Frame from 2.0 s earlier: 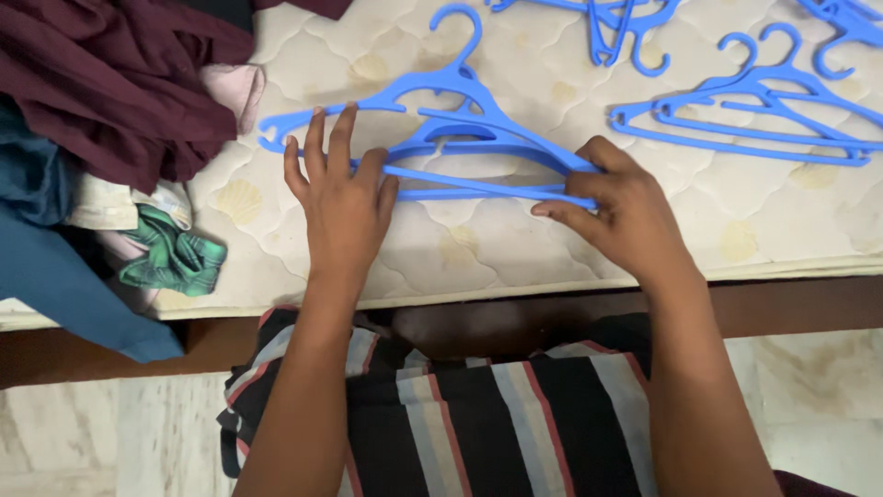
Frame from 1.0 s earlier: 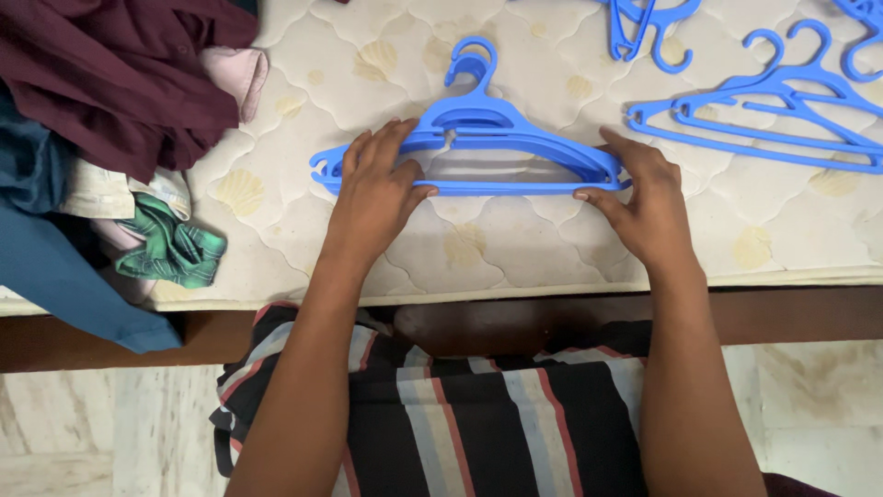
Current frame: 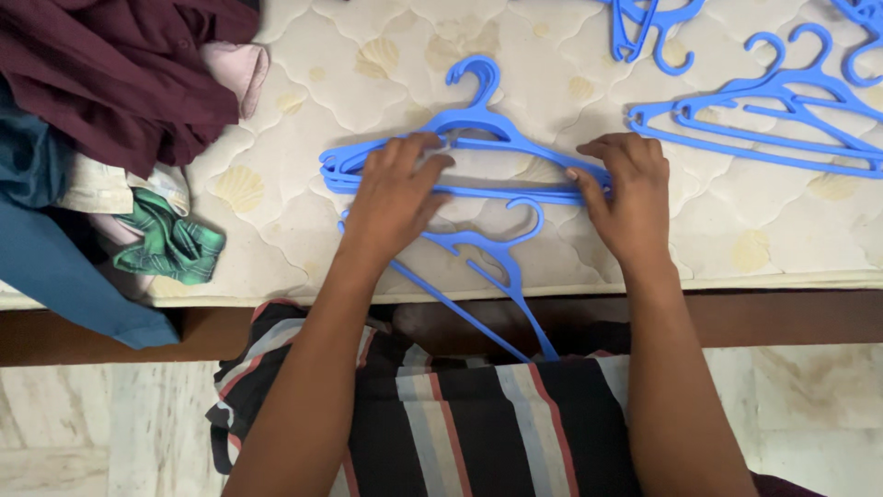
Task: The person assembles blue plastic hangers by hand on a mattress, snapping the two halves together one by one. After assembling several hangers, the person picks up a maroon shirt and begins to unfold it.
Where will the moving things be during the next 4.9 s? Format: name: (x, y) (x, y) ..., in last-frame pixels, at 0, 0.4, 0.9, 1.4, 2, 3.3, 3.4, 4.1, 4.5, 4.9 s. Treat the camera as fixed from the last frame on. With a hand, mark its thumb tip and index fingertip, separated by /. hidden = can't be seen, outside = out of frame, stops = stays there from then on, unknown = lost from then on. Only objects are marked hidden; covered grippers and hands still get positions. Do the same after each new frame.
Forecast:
blue plastic hanger: (469, 276) (469, 275) (460, 211) (483, 146) (485, 148) (487, 148) (489, 149) (481, 147) stops
left hand: (449, 207)/(450, 167) (466, 255)/(464, 241) (427, 200)/(418, 188) (455, 203)/(422, 120) (445, 202)/(425, 126) (347, 135)/(335, 123) (347, 145)/(343, 133) (344, 150)/(357, 140) stops
right hand: (571, 174)/(584, 152) (576, 166)/(585, 153) (579, 188)/(562, 192) (605, 157)/(588, 177) (602, 158)/(601, 161) (668, 143)/(638, 147) (656, 143)/(625, 148) (622, 146)/(595, 158) stops

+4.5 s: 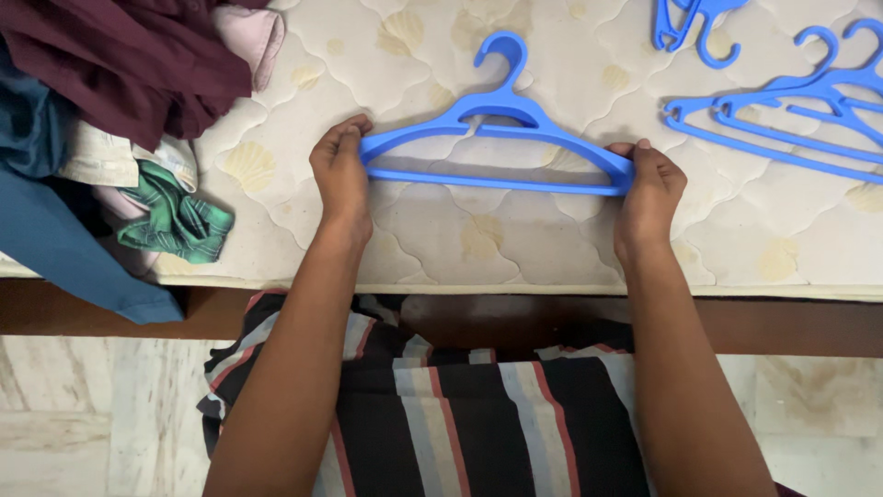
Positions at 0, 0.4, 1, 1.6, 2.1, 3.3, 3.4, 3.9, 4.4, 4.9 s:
blue plastic hanger: (836, 105) (836, 105) (836, 105) (836, 105) (821, 147) (548, 134) (517, 123) (515, 126) (526, 121) (522, 125)
left hand: (353, 129)/(368, 121) (355, 127)/(367, 119) (348, 121)/(336, 101) (536, 177)/(546, 150) (678, 266)/(694, 251) (357, 112)/(382, 110) (334, 104)/(361, 103) (421, 158)/(389, 100) (431, 184)/(408, 117) (433, 183)/(411, 120)
right hand: (644, 142)/(615, 154) (645, 142)/(616, 151) (662, 135)/(644, 141) (771, 172)/(789, 155) (751, 172)/(756, 158) (550, 203)/(583, 157) (575, 193)/(633, 128) (642, 144)/(644, 138) (646, 135)/(650, 131) (637, 138)/(640, 136)

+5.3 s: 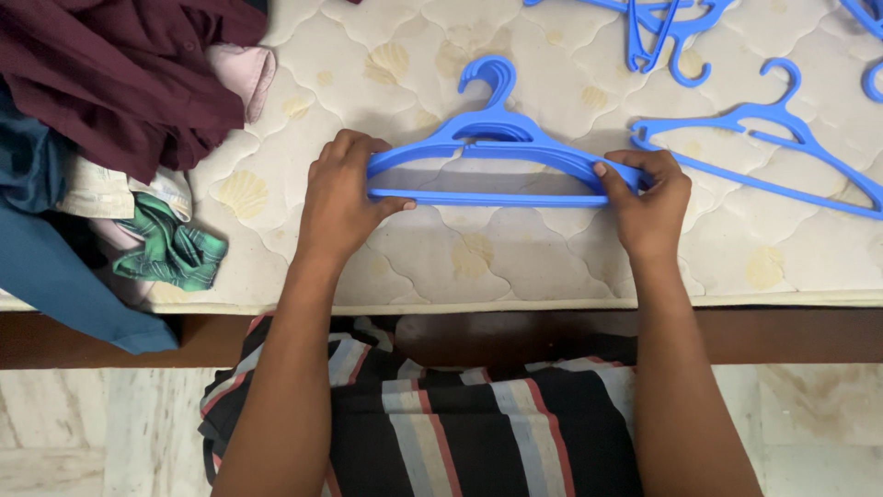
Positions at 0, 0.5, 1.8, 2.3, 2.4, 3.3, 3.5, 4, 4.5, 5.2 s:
left hand: (412, 211)/(388, 154) (406, 215)/(384, 157) (327, 137)/(335, 130) (342, 142)/(352, 140) (343, 145)/(354, 141) (342, 157)/(358, 147) (340, 156)/(357, 145) (334, 151)/(349, 139) (333, 151)/(349, 141) (335, 159)/(348, 148)
right hand: (600, 168)/(613, 162) (592, 168)/(604, 160) (670, 147)/(629, 158) (643, 156)/(606, 162) (643, 158)/(605, 163) (644, 159)/(606, 167) (646, 157)/(609, 167) (653, 153)/(612, 163) (645, 154)/(607, 164) (637, 153)/(599, 165)

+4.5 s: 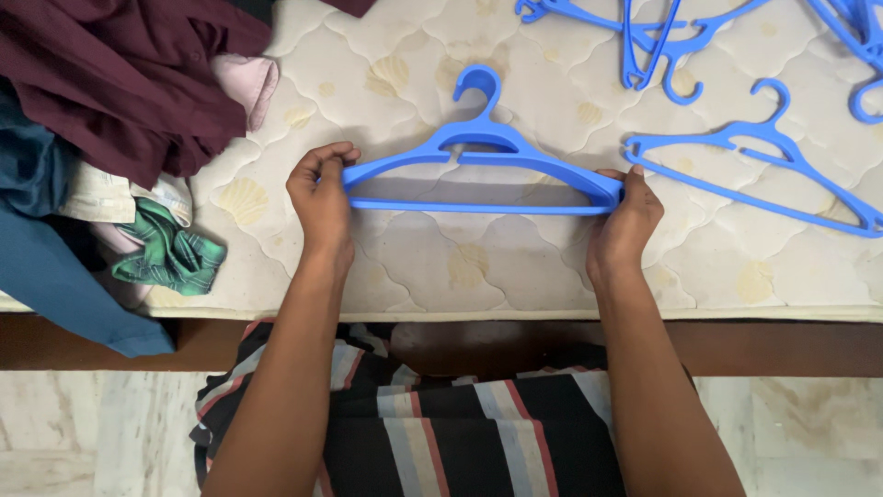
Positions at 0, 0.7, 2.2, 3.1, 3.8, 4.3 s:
blue plastic hanger: (756, 167) (756, 167) (756, 167) (762, 177) (541, 155) (500, 163)
left hand: (335, 160)/(351, 151) (337, 168)/(350, 157) (454, 155)/(459, 138) (657, 166)/(659, 167) (441, 215)/(433, 170) (403, 222)/(383, 147)
right hand: (640, 170)/(603, 179) (632, 168)/(595, 180) (838, 196)/(824, 203) (836, 238)/(856, 238) (659, 176)/(678, 173) (607, 188)/(619, 177)

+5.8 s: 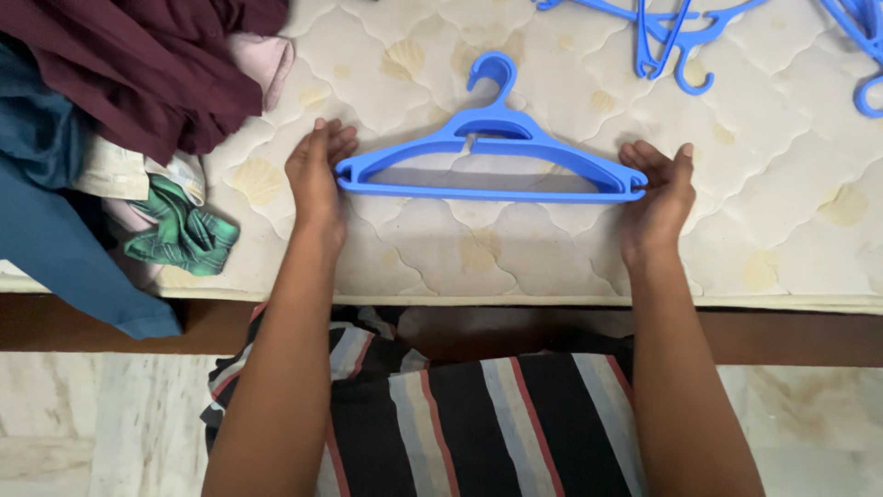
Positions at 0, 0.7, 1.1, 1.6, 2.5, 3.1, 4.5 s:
left hand: (320, 121)/(341, 123) (344, 137)/(371, 138) (346, 150)/(371, 140) (341, 149)/(369, 144) (322, 142)/(353, 138) (325, 144)/(354, 142) (391, 141)/(365, 103)
right hand: (691, 151)/(638, 149) (646, 154)/(619, 148) (655, 152)/(610, 163) (655, 153)/(612, 163) (653, 148)/(607, 161) (641, 147)/(600, 159) (736, 162)/(708, 167)

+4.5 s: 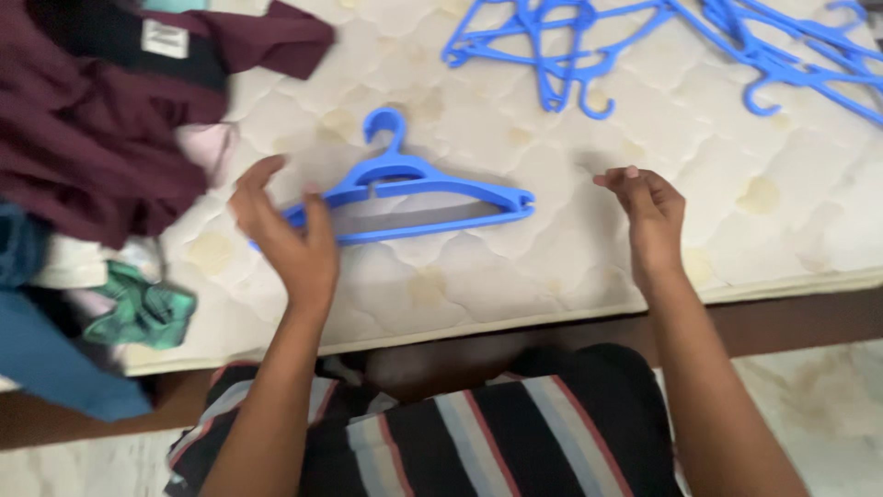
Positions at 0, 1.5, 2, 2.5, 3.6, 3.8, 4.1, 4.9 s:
blue plastic hanger: (556, 41) (760, 102) (833, 177) (728, 243) (653, 178) stops
blue plastic hanger: (573, 48) (573, 48) (573, 48) (573, 48) (573, 48) (573, 48) (573, 48) (634, 40)
left hand: (311, 196)/(281, 167) (643, 144)/(651, 134) (693, 279)/(718, 265) (648, 262)/(682, 209) (557, 251)/(571, 219) (532, 283)/(544, 239) (530, 285)/(541, 243) (539, 282)/(558, 259)
right hand: (632, 171)/(612, 178) (697, 193)/(794, 129) (815, 194)/(730, 191) (750, 239)/(719, 257) (628, 221)/(630, 213) (628, 211)/(624, 201) (617, 193)/(618, 182) (733, 33)/(721, 18)

